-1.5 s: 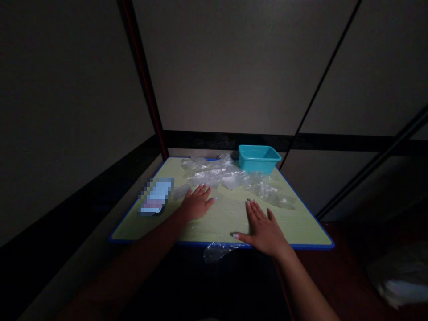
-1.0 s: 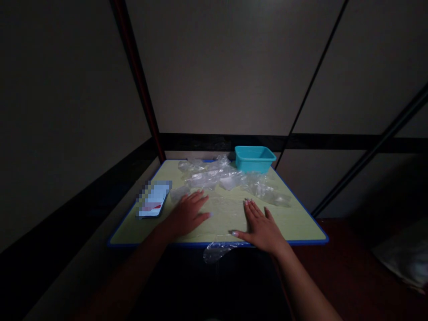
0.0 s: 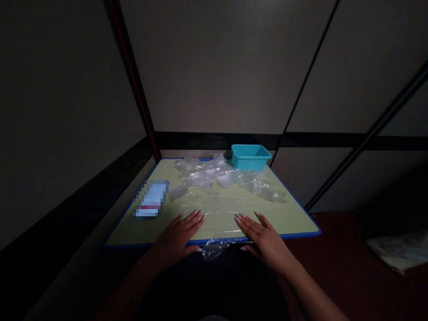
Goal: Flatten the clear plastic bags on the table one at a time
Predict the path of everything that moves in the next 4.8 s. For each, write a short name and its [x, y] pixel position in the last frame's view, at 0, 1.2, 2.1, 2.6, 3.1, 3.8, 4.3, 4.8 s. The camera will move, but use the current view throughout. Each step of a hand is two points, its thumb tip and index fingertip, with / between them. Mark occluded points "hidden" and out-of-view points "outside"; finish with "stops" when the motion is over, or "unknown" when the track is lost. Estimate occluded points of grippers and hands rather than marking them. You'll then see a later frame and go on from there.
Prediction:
clear plastic bag: [220, 220] [221, 216] [222, 206] [221, 208] stops
left hand: [199, 247]/[206, 220] [207, 242]/[211, 215] [202, 207]/[206, 206] [199, 205]/[202, 204] [236, 221]/[238, 208] [224, 229]/[223, 229] [228, 199]/[219, 203] [218, 195]/[219, 198]
right hand: [246, 244]/[234, 221] [244, 212]/[247, 223] [242, 198]/[245, 200] [244, 203]/[248, 207] [243, 209]/[247, 213] [250, 222]/[247, 225] [248, 207]/[252, 214] [248, 206]/[246, 202]

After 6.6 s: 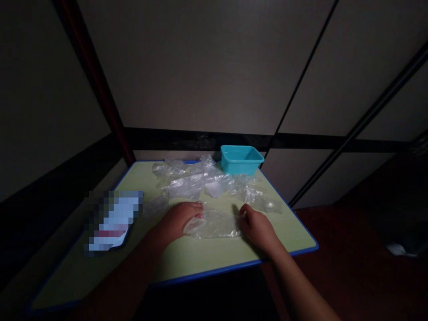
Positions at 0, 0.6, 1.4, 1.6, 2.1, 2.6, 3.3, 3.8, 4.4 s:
clear plastic bag: [214, 223] [215, 223] [216, 225] [216, 224] [216, 225] [216, 224] [206, 224] [206, 223] [205, 220]
left hand: [201, 219]/[207, 211] [197, 222]/[206, 216] [199, 222]/[207, 214] [199, 223]/[208, 215] [199, 223]/[207, 213] [203, 218]/[210, 210] [273, 295]/[261, 240] [260, 253]/[242, 223] unknown
right hand: [244, 219]/[240, 216] [250, 216]/[248, 209] [241, 246]/[236, 226] [240, 242]/[236, 221] [239, 245]/[236, 219] [237, 248]/[236, 220] [239, 250]/[236, 222] [241, 251]/[237, 220] [229, 263]/[238, 218]

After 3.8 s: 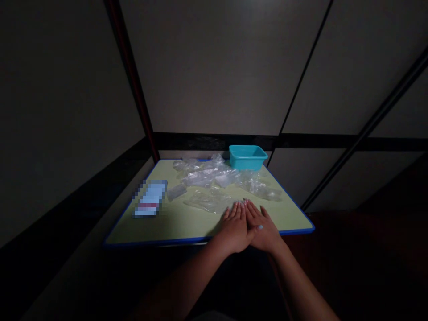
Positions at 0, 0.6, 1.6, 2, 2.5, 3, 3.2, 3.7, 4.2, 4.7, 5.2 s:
right hand: [245, 228]/[242, 205] [234, 235]/[243, 203] stops

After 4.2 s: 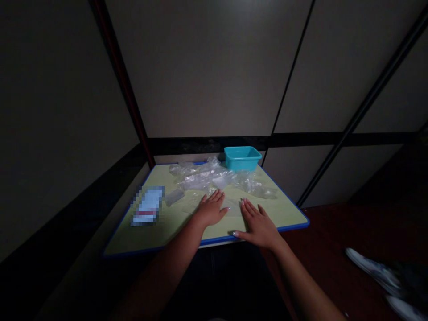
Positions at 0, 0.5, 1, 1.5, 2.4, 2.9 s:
right hand: [234, 233]/[240, 203] [240, 219]/[245, 197] [237, 210]/[239, 195] [233, 211]/[238, 198] [232, 213]/[234, 198] [235, 215]/[238, 199]

